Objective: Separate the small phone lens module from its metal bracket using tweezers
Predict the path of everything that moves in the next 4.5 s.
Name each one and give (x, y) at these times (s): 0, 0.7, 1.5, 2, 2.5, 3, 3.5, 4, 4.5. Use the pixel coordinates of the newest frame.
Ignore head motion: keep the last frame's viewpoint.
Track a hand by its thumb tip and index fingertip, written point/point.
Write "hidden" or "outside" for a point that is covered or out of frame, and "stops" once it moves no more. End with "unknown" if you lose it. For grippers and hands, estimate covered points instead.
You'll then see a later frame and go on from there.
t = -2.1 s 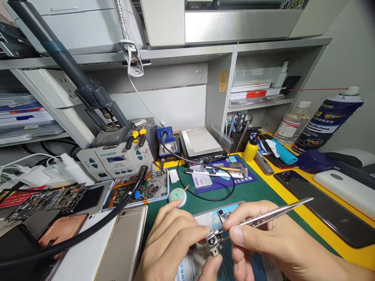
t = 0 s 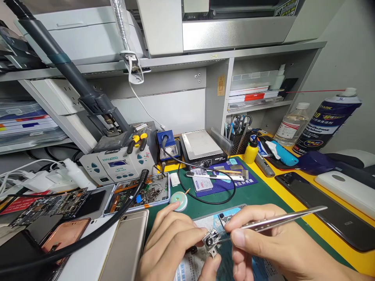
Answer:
silver metal tweezers: (274, 222) (273, 222) hidden (342, 265) (258, 214) (224, 222) stops
small lens module in metal bracket: (212, 241) (212, 242) (200, 229) (182, 207) (176, 203) (176, 206) (177, 205) stops
left hand: (202, 251)/(208, 237) (203, 252)/(207, 239) (193, 236)/(197, 227) (181, 219)/(178, 206) (177, 214)/(173, 202) (177, 216)/(175, 208) (179, 215)/(177, 206) (175, 214)/(173, 201) (176, 215)/(174, 202)
right hand: (231, 234)/(228, 241) (230, 232)/(227, 241) (234, 207)/(228, 202) (258, 198)/(249, 193) (227, 181)/(219, 175) (223, 161)/(215, 152) (248, 192)/(241, 184) (237, 199)/(230, 189) (234, 197)/(229, 187)

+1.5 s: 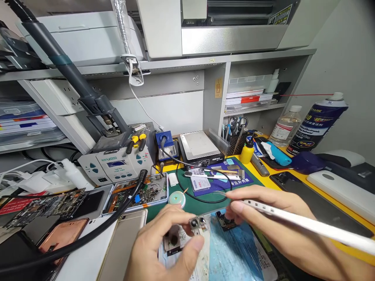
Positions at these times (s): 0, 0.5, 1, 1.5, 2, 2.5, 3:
silver metal tweezers: (293, 219) (322, 248) (252, 208) (221, 215) stops
small lens module in metal bracket: (198, 226) (181, 205) (176, 200) stops
left hand: (192, 231)/(195, 223) (180, 215)/(177, 204) (177, 211)/(173, 200) (177, 212)/(174, 205) (178, 212)/(176, 203) (174, 211)/(172, 199) (175, 212)/(173, 200)
right hand: (230, 204)/(225, 200) (254, 196)/(245, 192) (225, 180)/(217, 175) (220, 161)/(213, 152) (245, 191)/(238, 183) (234, 198)/(227, 188) (232, 196)/(227, 187)

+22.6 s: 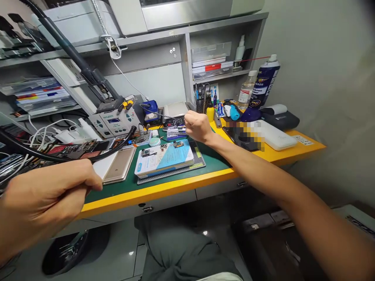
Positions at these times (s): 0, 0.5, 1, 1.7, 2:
right hand: (179, 125)/(177, 117) (179, 124)/(178, 117) (178, 124)/(176, 115) (181, 128)/(185, 132) (186, 132)/(183, 131)

